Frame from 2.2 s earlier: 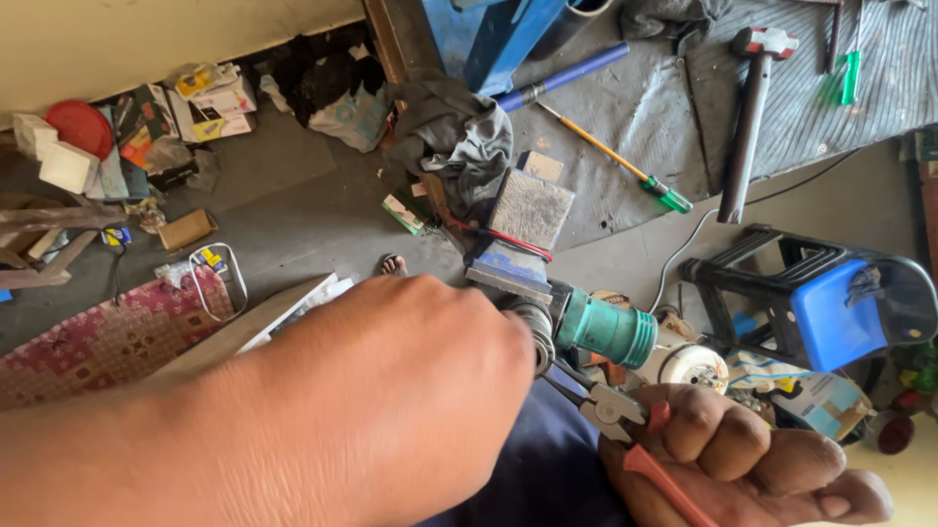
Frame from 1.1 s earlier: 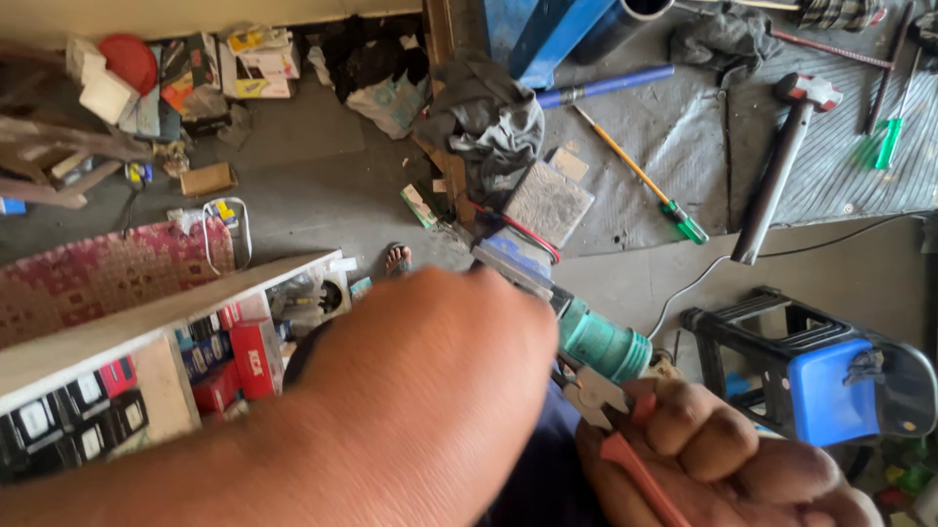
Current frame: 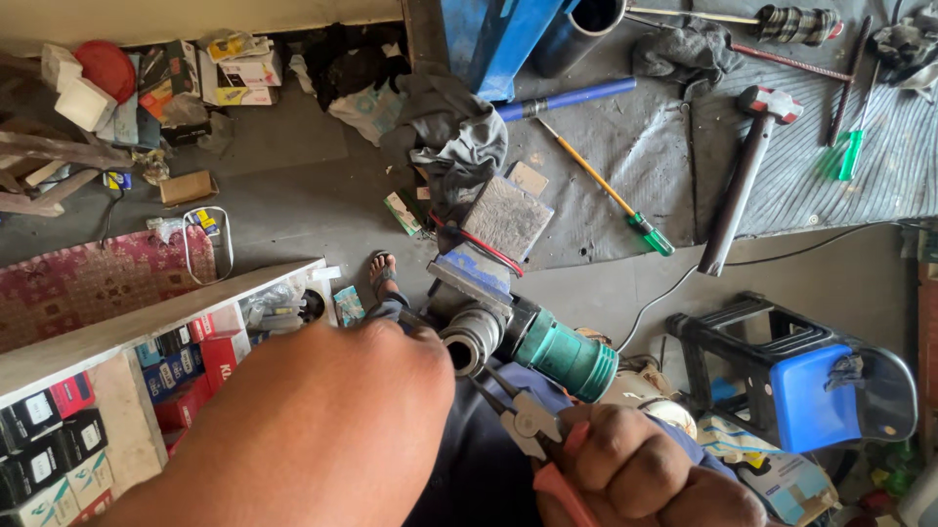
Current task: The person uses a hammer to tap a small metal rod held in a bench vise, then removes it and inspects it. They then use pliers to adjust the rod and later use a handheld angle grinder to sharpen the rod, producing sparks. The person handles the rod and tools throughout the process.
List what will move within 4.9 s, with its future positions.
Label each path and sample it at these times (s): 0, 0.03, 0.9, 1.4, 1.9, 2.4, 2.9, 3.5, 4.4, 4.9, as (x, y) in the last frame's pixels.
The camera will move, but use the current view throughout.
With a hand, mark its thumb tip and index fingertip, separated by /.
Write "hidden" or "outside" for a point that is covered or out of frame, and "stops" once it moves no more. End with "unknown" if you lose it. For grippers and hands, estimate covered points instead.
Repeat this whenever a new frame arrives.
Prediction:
red-handled circlip pliers: (550, 446) (551, 444) (557, 418) (733, 224) (635, 142) stops
long screwdriver with green handle and orange shaft: (605, 187) (605, 187) (605, 187) (605, 187) (605, 187) (693, 249) (652, 278) (661, 269) (627, 209) (633, 218)
left hand: (376, 426)/(372, 418) (381, 419)/(376, 409) (387, 438)/(379, 442) (388, 440)/(376, 447) (409, 438)/(397, 445) (408, 413)/(400, 401) (400, 433)/(401, 400) (395, 446)/(394, 432) (377, 435)/(383, 425) (400, 427)/(397, 421)
right hand: (615, 511)/(647, 510) (635, 510)/(655, 511) outside (857, 267)/(801, 229) (645, 249)/(688, 215) (751, 284)/(742, 271) (735, 291)/(719, 265) (767, 269)/(754, 267) (727, 180)/(710, 155) (730, 199)/(717, 178)

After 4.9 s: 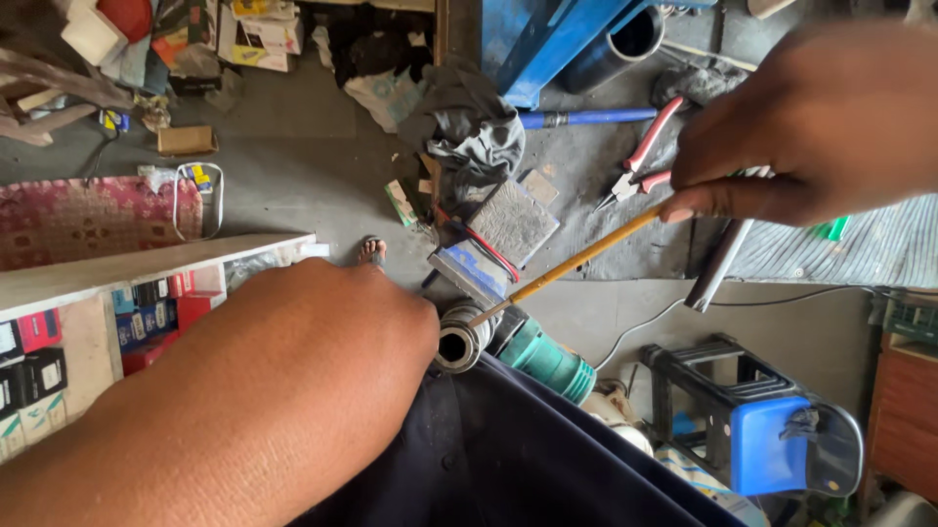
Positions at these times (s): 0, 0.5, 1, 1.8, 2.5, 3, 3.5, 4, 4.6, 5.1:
long screwdriver with green handle and orange shaft: (616, 237) (630, 255) (642, 302) (467, 139) stops
left hand: (362, 382)/(361, 377) (376, 362)/(397, 318) (319, 403)/(313, 401) (186, 478)/(222, 386) (189, 315)/(222, 274) (247, 357)/(291, 331) (336, 447)/(374, 436) (349, 489)/(391, 456) (316, 445)/(370, 417) outside/(393, 462)
right hand: (703, 222)/(694, 201) (713, 258)/(719, 234) (623, 375)/(608, 367) outside outside outside outside outside/(67, 449) (47, 432)/(98, 402) outside/(154, 490)

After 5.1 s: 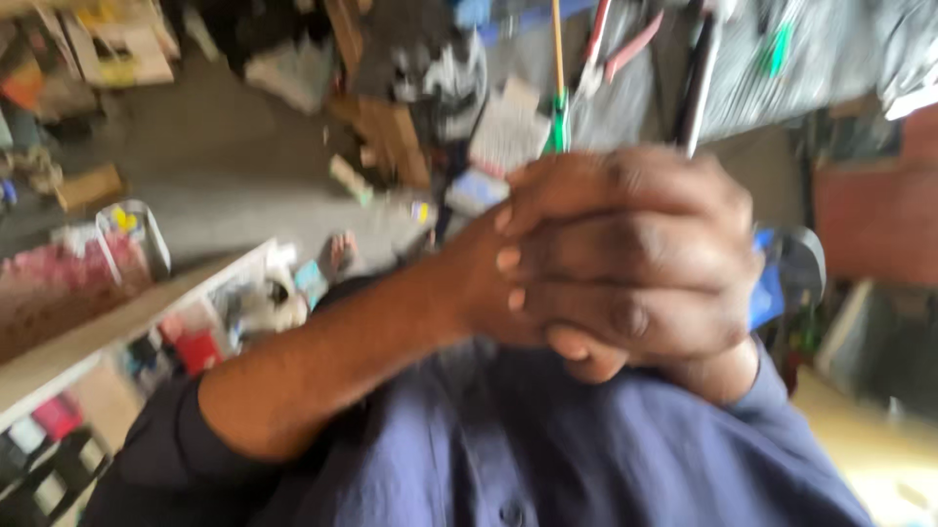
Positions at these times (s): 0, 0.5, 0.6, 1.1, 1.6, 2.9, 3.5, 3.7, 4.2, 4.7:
small yellow tester screwdriver: hidden hidden hidden hidden (448, 189) (340, 157) (364, 84) (375, 71) (423, 80) (487, 249)
left hand: (629, 325)/(643, 265) (635, 298)/(657, 262) (626, 281)/(654, 254) (617, 225)/(600, 258) (448, 133)/(451, 214) (320, 80)/(347, 156) (342, 17)/(350, 62) (350, 1)/(359, 51) outside/(395, 57) (389, 94)/(443, 190)
right hand: (554, 342)/(543, 299) (585, 293)/(571, 264) (594, 318)/(564, 270) (698, 290)/(593, 236) (643, 240)/(572, 153) (486, 276)/(538, 233) (469, 237)/(509, 203) (470, 233)/(513, 198) (472, 236)/(523, 192) (495, 320)/(539, 300)

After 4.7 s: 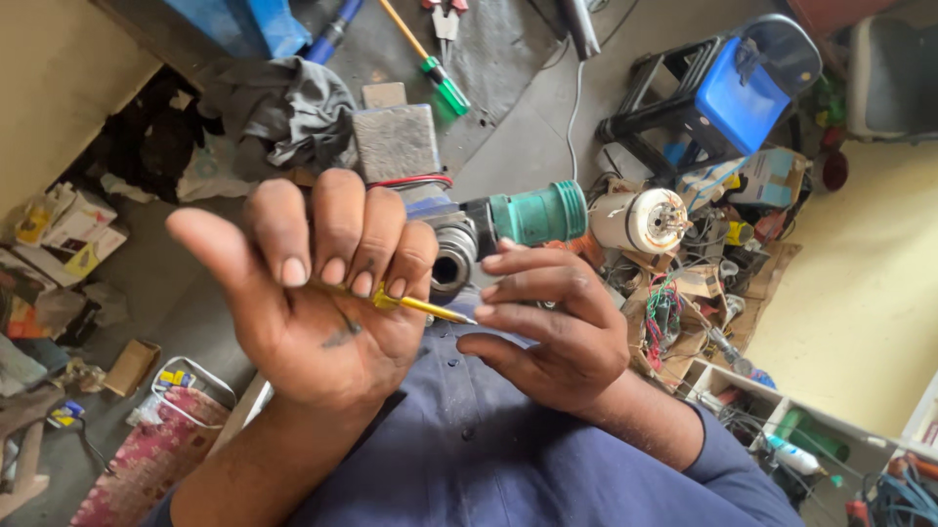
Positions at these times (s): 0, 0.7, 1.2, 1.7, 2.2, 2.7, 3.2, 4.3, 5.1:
small yellow tester screwdriver: (390, 299) (754, 258) (892, 135) outside outside outside outside outside outside
left hand: (180, 220)/(298, 280) (825, 246)/(790, 243) (880, 132)/(870, 129) outside outside outside outside outside outside
right hand: (457, 344)/(482, 307) (794, 246)/(809, 240) (931, 151)/outside outside outside outside outside outside outside

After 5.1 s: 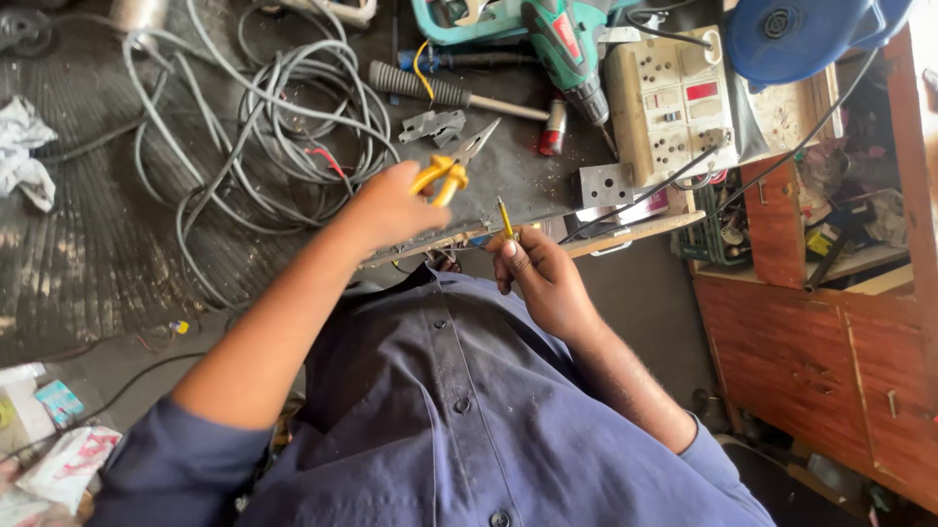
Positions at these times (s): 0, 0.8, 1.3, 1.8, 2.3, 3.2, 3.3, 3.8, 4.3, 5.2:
small yellow tester screwdriver: (510, 234) (488, 251) (486, 240) (483, 230) (477, 247) (482, 236) (481, 239) (493, 277) (482, 329) (460, 340)
yellow-handled long-nose pliers: (450, 168) (438, 237) (450, 247) (455, 236) (445, 252) (453, 249) (451, 250) (440, 262) (443, 300) (433, 306)
left hand: (442, 222)/(423, 196) (425, 237)/(443, 164) (429, 242)/(448, 212) (454, 272)/(450, 229) (465, 278)/(440, 249) (474, 269)/(451, 235) (472, 272)/(453, 238) (449, 275)/(451, 242) (470, 288)/(468, 262) (469, 290)/(450, 271)
right hand: (506, 244)/(490, 249) (492, 264)/(472, 251) (485, 276)/(466, 247) (451, 278)/(489, 249) (457, 278)/(478, 254) (462, 273)/(491, 248) (462, 274)/(491, 249) (485, 289)/(491, 275) (493, 332)/(486, 345) (479, 342)/(468, 356)

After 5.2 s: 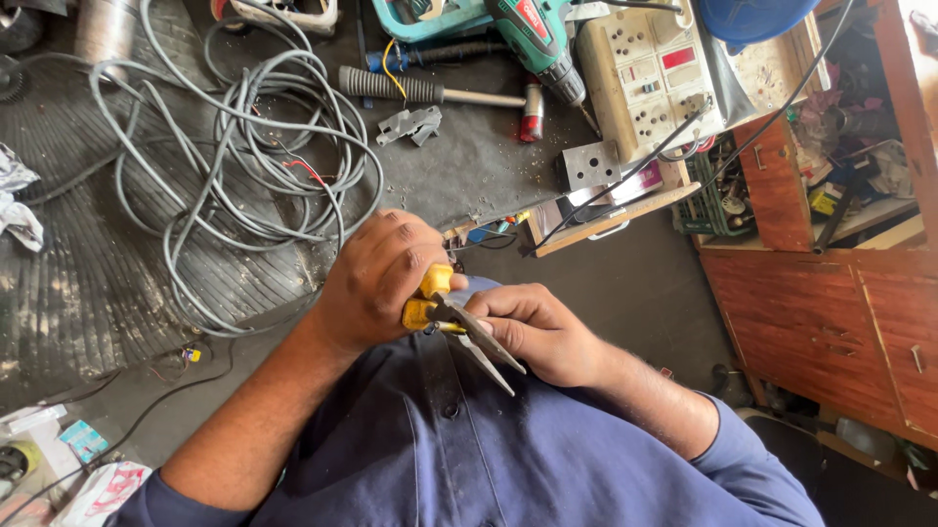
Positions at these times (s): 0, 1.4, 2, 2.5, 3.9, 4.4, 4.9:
small yellow tester screwdriver: (463, 329) (202, 375) (323, 360) (403, 314) (437, 329) (440, 336) (443, 232)
yellow-handled long-nose pliers: (437, 303) (156, 349) (278, 329) (377, 300) (406, 307) (411, 308) (419, 256)
left hand: (466, 277)/(444, 258) (196, 325)/(161, 310) (313, 308)/(294, 288) (388, 313)/(390, 262) (436, 281)/(406, 262) (449, 282)/(418, 261) (432, 271)/(413, 258)
right hand: (482, 328)/(473, 345) (200, 392)/(220, 369) (326, 365)/(319, 374) (403, 326)/(404, 303) (455, 327)/(446, 348) (459, 332)/(461, 350) (452, 245)/(462, 247)

